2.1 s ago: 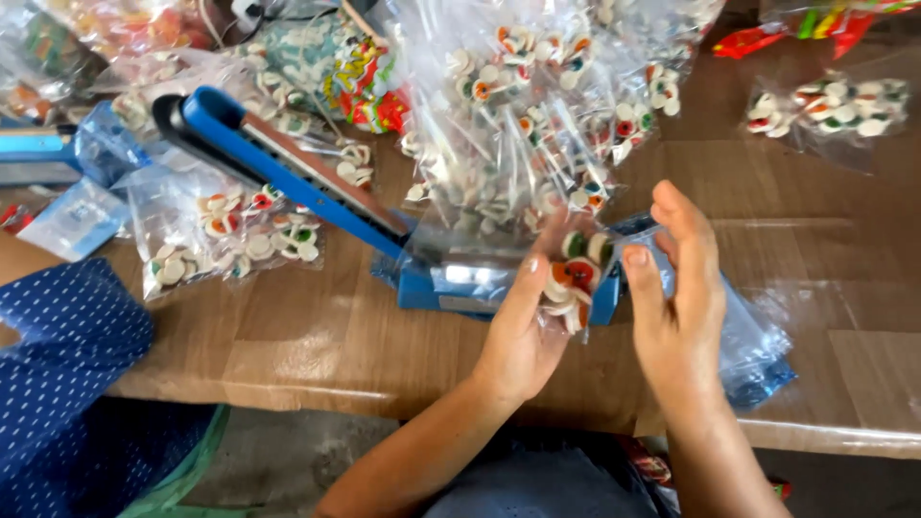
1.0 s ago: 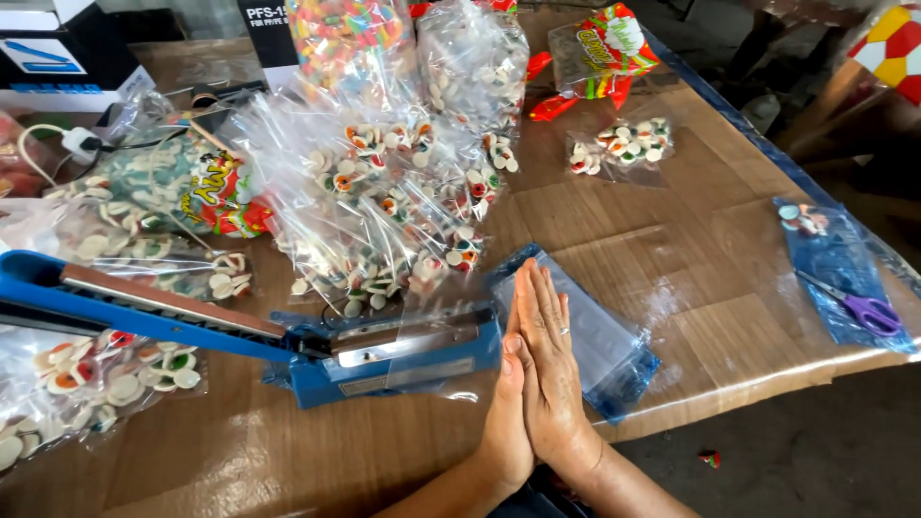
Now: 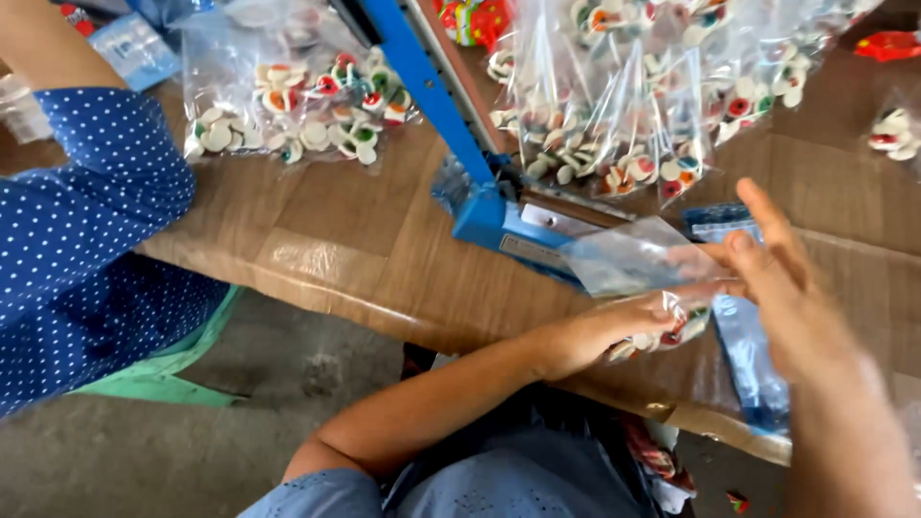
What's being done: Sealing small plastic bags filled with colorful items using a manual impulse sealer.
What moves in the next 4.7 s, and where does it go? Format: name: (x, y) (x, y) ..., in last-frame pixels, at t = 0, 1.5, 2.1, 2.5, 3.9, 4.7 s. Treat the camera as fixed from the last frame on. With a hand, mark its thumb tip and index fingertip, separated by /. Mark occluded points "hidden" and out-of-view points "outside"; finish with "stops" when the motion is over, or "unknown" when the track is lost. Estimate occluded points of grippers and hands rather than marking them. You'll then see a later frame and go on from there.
blue impulse sealer with lever arm: (424, 79) (424, 79) (575, 105) (615, 178) (599, 191) (596, 193)
small clear bag of eyeball candies: (651, 295) (584, 258) (585, 258) (588, 260) stops
left hand: (677, 315)/(721, 294) (573, 264)/(584, 269) (577, 260)/(588, 267) stops
right hand: (729, 243)/(738, 187) (544, 103)/(520, 60) (663, 84)/(612, 51) (686, 199)/(667, 157) (654, 217)/(639, 184) (649, 223)/(636, 190)

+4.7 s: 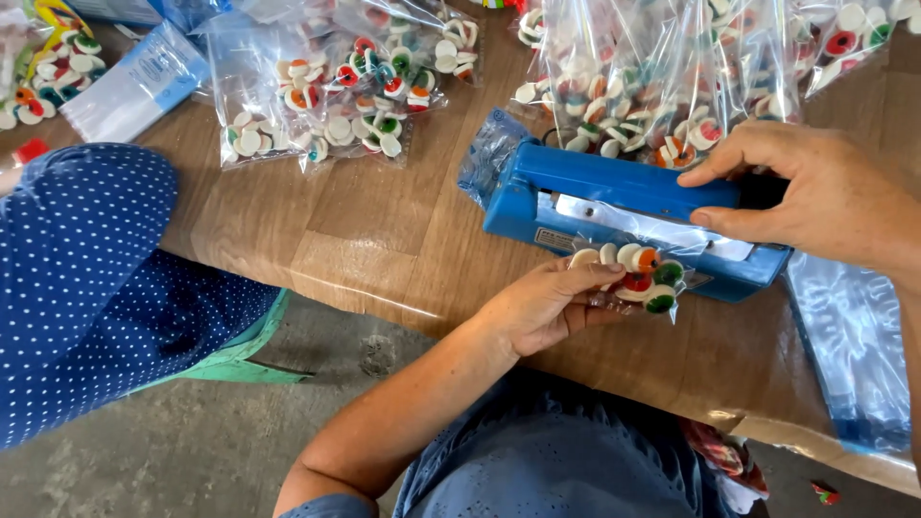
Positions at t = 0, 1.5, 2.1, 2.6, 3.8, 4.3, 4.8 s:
blue impulse sealer with lever arm: (640, 184) (633, 191) (641, 183) hidden (410, 47) stops
small clear bag of eyeball candies: (633, 269) (645, 272) (636, 273) (634, 260) (606, 243) (637, 255) (632, 246)
left hand: (622, 268)/(635, 270) (622, 275)/(638, 271) (619, 272)/(637, 272) (615, 261)/(636, 264) (598, 267)/(631, 271) (605, 269)/(636, 270) (610, 273)/(632, 271)
right hand: (705, 220)/(688, 181) (710, 226)/(702, 195) (712, 233)/(698, 156) unknown

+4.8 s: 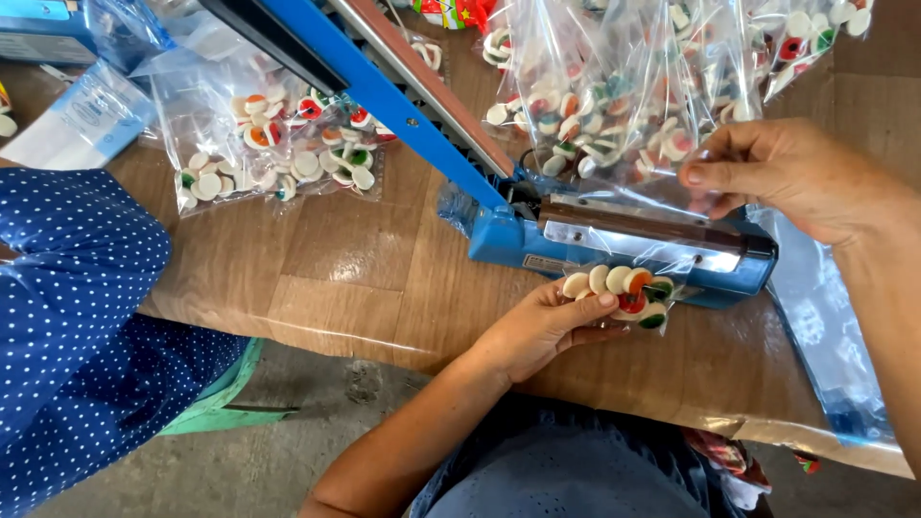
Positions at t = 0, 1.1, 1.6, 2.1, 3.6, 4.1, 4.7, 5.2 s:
small clear bag of eyeball candies: (626, 266) (667, 269) outside stops
small clear bag of eyeball candies: hidden hidden hidden outside outside outside (755, 33) (843, 281)
left hand: (609, 297)/(629, 291) (623, 321)/(651, 310) (635, 301)/(672, 292) (622, 264)/(673, 315) (631, 287)/(676, 314) (634, 282)/(677, 312) (694, 260)/(652, 116) (813, 341)/(856, 234)
right hand: (687, 179)/(689, 176) (807, 125)/(784, 141) unknown

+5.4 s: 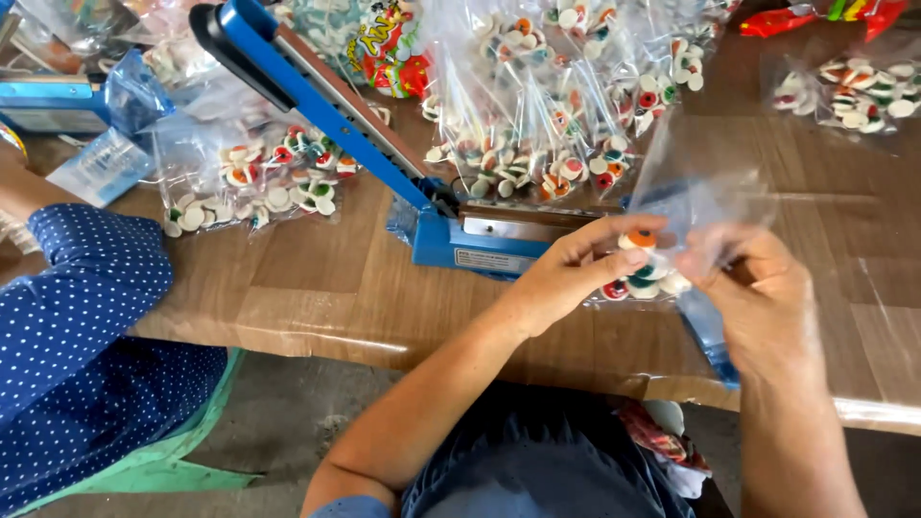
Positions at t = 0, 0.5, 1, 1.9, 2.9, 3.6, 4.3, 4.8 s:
small clear bag of eyeball candies: (655, 256) (654, 284) (650, 271) (638, 225) (561, 218) (542, 241) (527, 248) (526, 255)
left hand: (642, 261)/(663, 224) (629, 277)/(664, 255) (617, 276)/(651, 257) (613, 257)/(618, 196) (596, 242)/(614, 198) (569, 254)/(580, 220) (553, 254)/(567, 219) (551, 255)/(568, 221)
right hand: (679, 264)/(703, 236) (771, 249)/(750, 212) (791, 176)/(796, 148) (668, 255)/(674, 232) (631, 235)/(640, 178) (576, 252)/(578, 196) (562, 246)/(571, 190) (573, 251)/(580, 200)

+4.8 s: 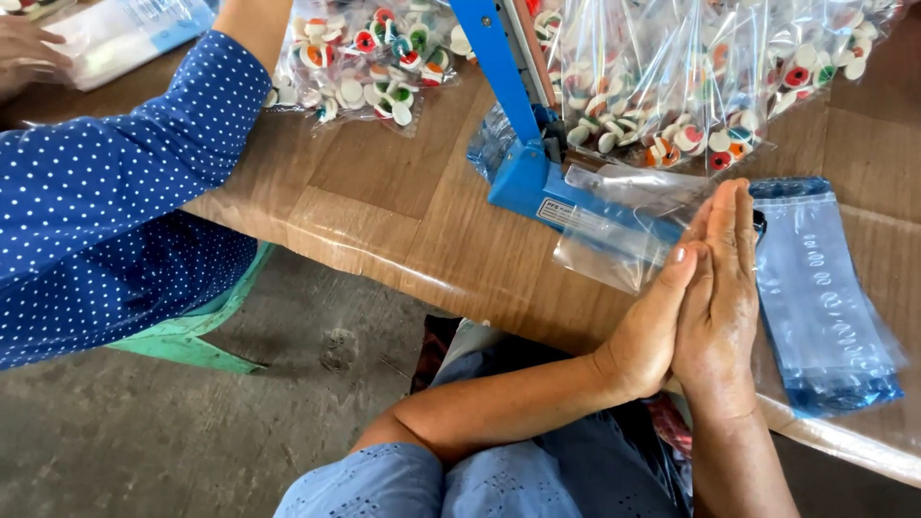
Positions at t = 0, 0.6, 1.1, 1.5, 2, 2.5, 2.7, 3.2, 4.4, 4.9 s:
blue impulse sealer with lever arm: (501, 69) (501, 69) (501, 69) (501, 69) (501, 69) (501, 69) (501, 69) (501, 69) (501, 69) (626, 77)
small clear bag of eyeball candies: (640, 237) (637, 231) (680, 237) (648, 226) (642, 238) (651, 237) (684, 258) (648, 266) (631, 227) (634, 224)
left hand: (676, 246)/(692, 208) (671, 244)/(692, 207) (669, 236)/(713, 193) (681, 256)/(692, 207) (678, 255)/(699, 208) (687, 251)/(726, 213) (696, 251)/(751, 237) (642, 288)/(676, 243) (618, 230)/(638, 235) (620, 228)/(638, 234)
right hand: (707, 248)/(733, 190) (700, 249)/(711, 195) (788, 237)/(813, 177) (703, 224)/(742, 163) (676, 231)/(712, 171) (692, 239)/(720, 181) (707, 227)/(734, 158) (698, 184)/(683, 134) (586, 43)/outside (705, 90)/(672, 53)

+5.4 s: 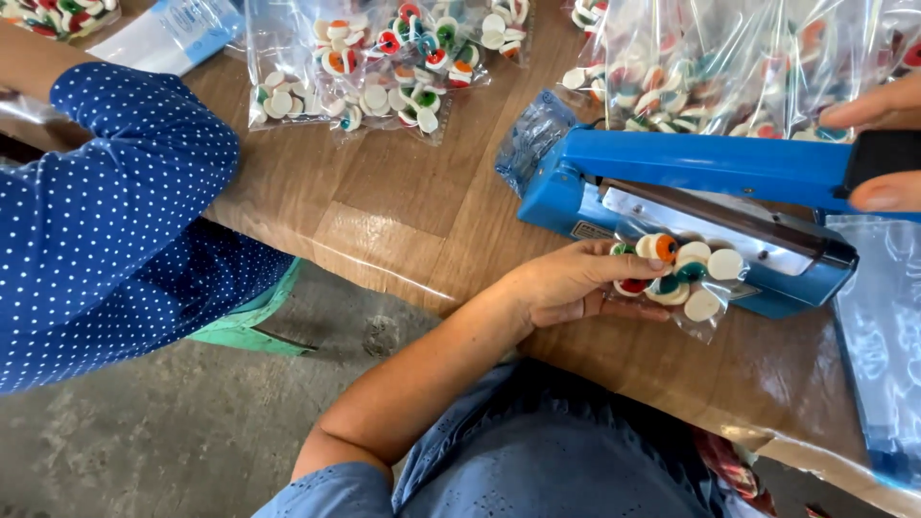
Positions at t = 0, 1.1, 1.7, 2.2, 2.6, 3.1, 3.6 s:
blue impulse sealer with lever arm: hidden (698, 182) (687, 187) (663, 192) (662, 197) (660, 197) (655, 202)

